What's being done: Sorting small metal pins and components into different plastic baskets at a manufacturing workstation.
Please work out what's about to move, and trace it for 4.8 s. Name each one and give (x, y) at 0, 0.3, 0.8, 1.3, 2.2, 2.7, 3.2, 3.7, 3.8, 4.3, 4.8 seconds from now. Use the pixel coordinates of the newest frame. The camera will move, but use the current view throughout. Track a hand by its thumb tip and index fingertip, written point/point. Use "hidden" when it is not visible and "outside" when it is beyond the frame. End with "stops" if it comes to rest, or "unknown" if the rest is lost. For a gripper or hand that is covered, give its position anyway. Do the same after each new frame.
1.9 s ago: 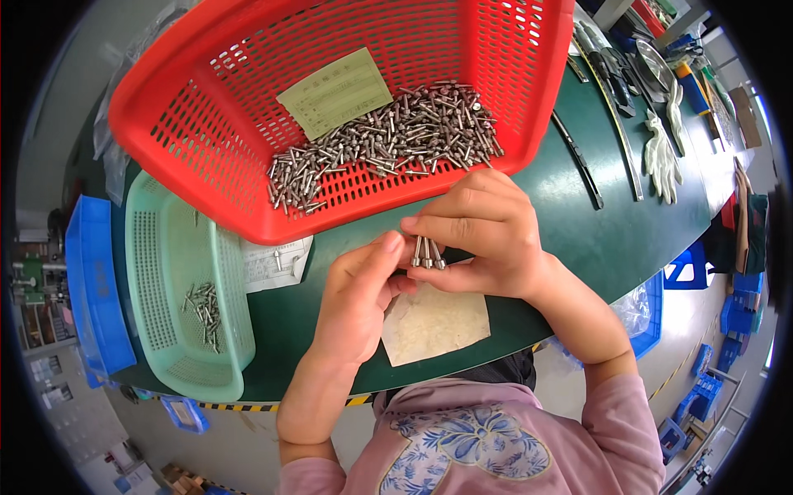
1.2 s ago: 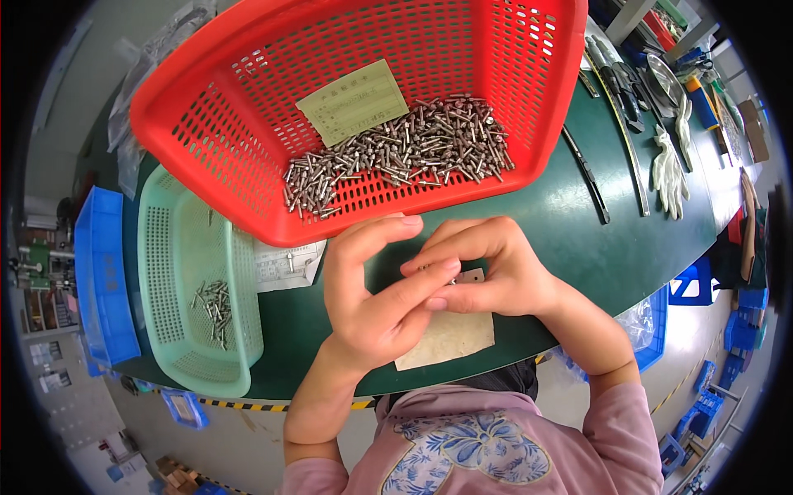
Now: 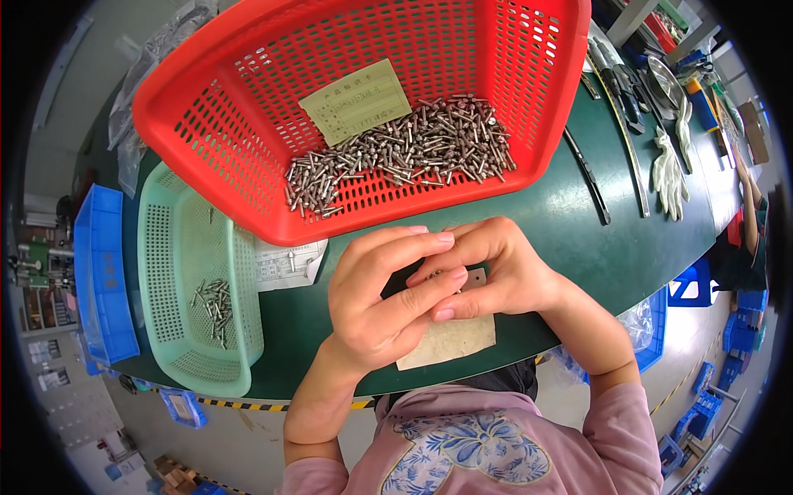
right hand: (434, 317)/(421, 288) (435, 321)/(420, 287) (436, 315)/(420, 280) (431, 313)/(429, 275) (429, 325)/(417, 281) (427, 320)/(414, 282) (430, 324)/(417, 284) (433, 315)/(426, 278) (431, 304)/(427, 269) (431, 289)/(432, 257) (430, 288)/(418, 249)

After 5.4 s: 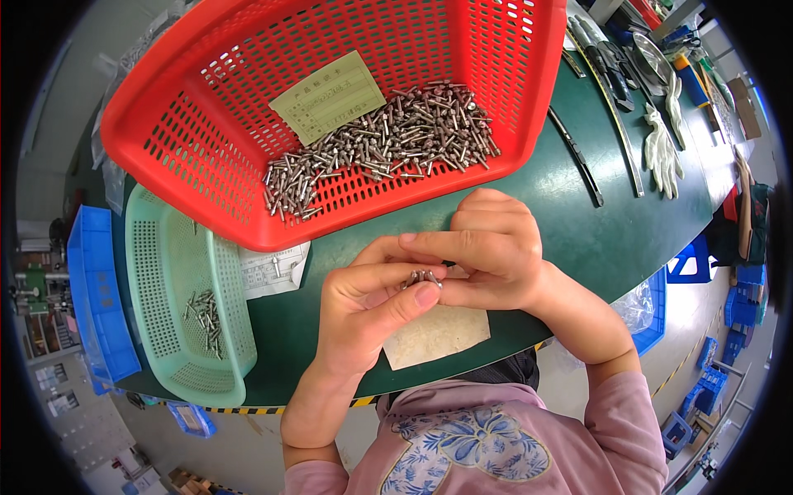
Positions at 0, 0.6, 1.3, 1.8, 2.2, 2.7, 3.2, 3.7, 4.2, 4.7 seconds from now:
first bunch of steel pins: (421, 277) (421, 273) (420, 279) (425, 290) (200, 331) hidden hidden hidden hidden hidden
second bunch of steel pins: hidden hidden hidden hidden hidden hidden hidden hidden (356, 203) (394, 204)
left hand: (428, 294)/(439, 272) (426, 290)/(433, 276) (436, 291)/(438, 262) (431, 287)/(433, 263) (206, 332)/(196, 324) (312, 212)/(303, 197) (362, 183)/(361, 167) (356, 179)/(348, 178) (361, 209)/(349, 199) (392, 214)/(379, 207)
right hand: (423, 285)/(410, 243) (421, 281)/(410, 246) (429, 277)/(409, 242) (432, 272)/(404, 224) (426, 253)/(405, 224) (421, 236)/(416, 211) (416, 250)/(419, 238) (417, 178)/(419, 170) (426, 171)/(437, 179) (418, 212)/(425, 202)

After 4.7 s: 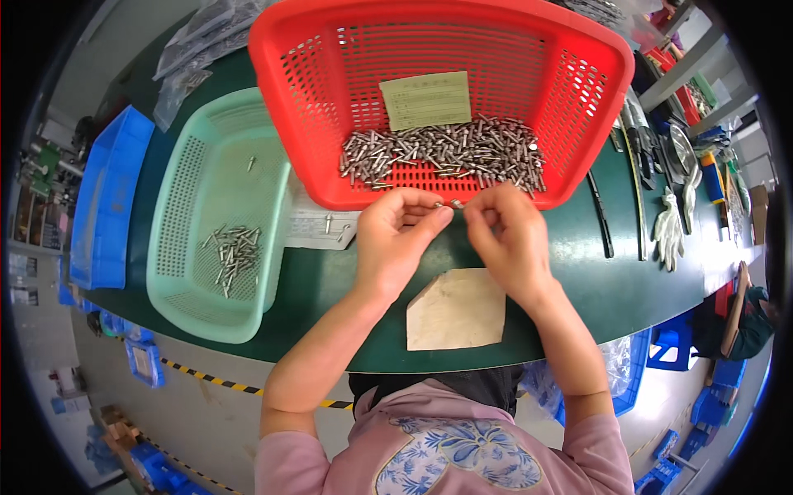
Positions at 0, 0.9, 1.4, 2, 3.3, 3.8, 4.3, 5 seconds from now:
second bunch of steel pins: (451, 204) (466, 207) (481, 194) (442, 248) (450, 252) (456, 265) (465, 267) (466, 289)
left hand: (448, 211)/(437, 203) (431, 190)/(427, 188) (436, 136)/(433, 134) (434, 236)/(429, 234) (428, 233)/(439, 242) (449, 252)/(463, 263) (448, 254)/(469, 269) (463, 282)/(481, 263)
right hand: (468, 217)/(477, 210) (479, 221)/(488, 215) (491, 202)/(501, 207) (452, 242)/(454, 231) (441, 262)/(448, 225) (443, 278)/(448, 233) (441, 279)/(446, 238) (445, 310)/(444, 270)

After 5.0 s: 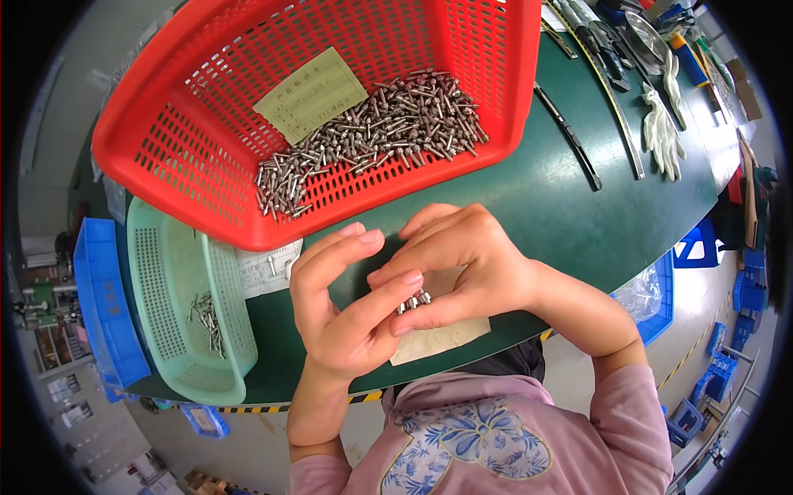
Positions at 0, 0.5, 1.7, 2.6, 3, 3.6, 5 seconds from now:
second bunch of steel pins: (414, 299) (416, 307) (418, 308) (421, 279) (410, 284) stops
left hand: (413, 290)/(416, 272) (409, 298)/(422, 283) (412, 300)/(422, 280) (358, 278)/(344, 246) (415, 300)/(433, 281) stops
right hand: (400, 327)/(384, 286) (403, 346)/(376, 294) (403, 337)/(378, 290) (405, 310)/(386, 260) (403, 292)/(380, 263) (402, 290)/(383, 247) (394, 299)/(381, 249)

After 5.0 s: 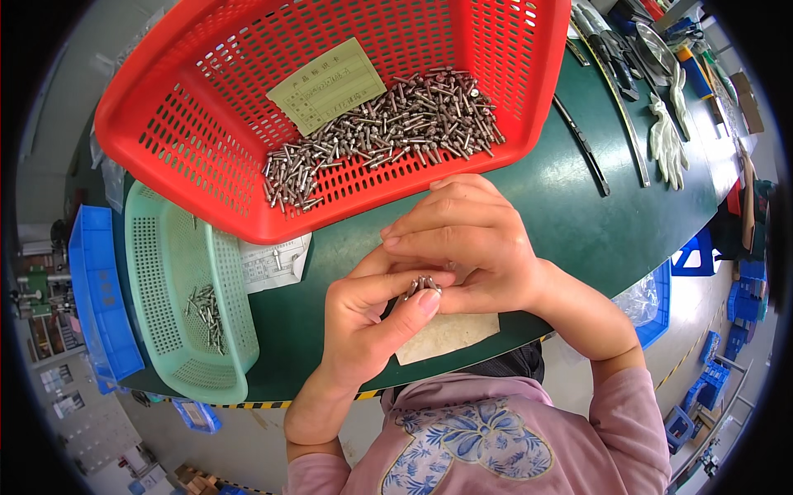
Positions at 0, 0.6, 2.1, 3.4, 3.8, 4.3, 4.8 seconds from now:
left hand: (430, 298)/(447, 275) (429, 296)/(448, 275) (362, 166)/(352, 164) (379, 224)/(380, 210) (384, 212)/(376, 205) (401, 215)/(395, 205) (404, 214)/(404, 208)
right hand: (408, 296)/(397, 245) (407, 294)/(396, 244) (402, 287)/(400, 273) (480, 129)/(489, 137) (480, 107)/(484, 106) (416, 209)/(412, 198) (461, 120)/(472, 120)

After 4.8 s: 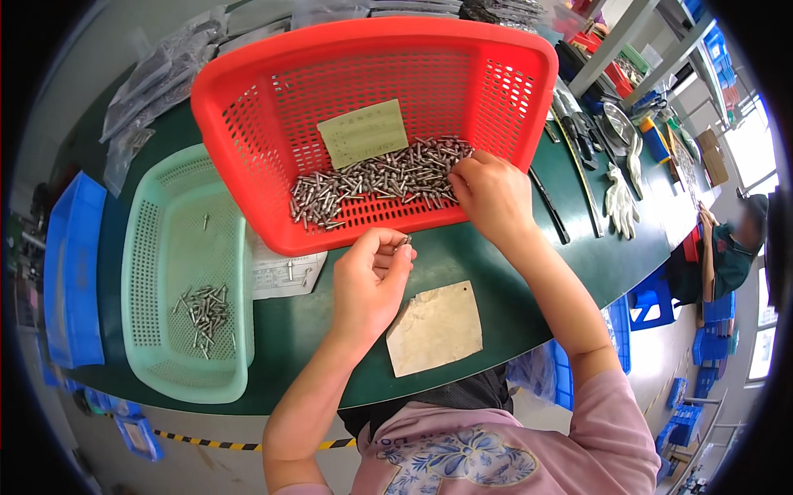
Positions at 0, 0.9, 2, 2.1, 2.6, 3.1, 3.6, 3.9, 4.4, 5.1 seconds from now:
third bunch of steel pins: (405, 241) (404, 236) (422, 273) (425, 275) (433, 278) (430, 284) (428, 284) (427, 281) (432, 283) (427, 307)
left hand: (405, 248)/(405, 244) (396, 241)/(406, 235) (402, 264)/(420, 264) (413, 268)/(427, 267) (421, 272)/(440, 270) (427, 288)/(442, 296) (427, 285)/(437, 288) (399, 269)/(434, 281) (372, 265)/(402, 292) (422, 304)/(435, 280)
right hand: (455, 180)/(464, 181) (417, 250)/(416, 241) (412, 287)/(402, 245) (416, 291)/(403, 247) (412, 291)/(405, 240) (414, 296)/(403, 255) (413, 288)/(401, 250) (407, 302)/(402, 255) (409, 310)/(407, 259) (411, 327)/(403, 294)

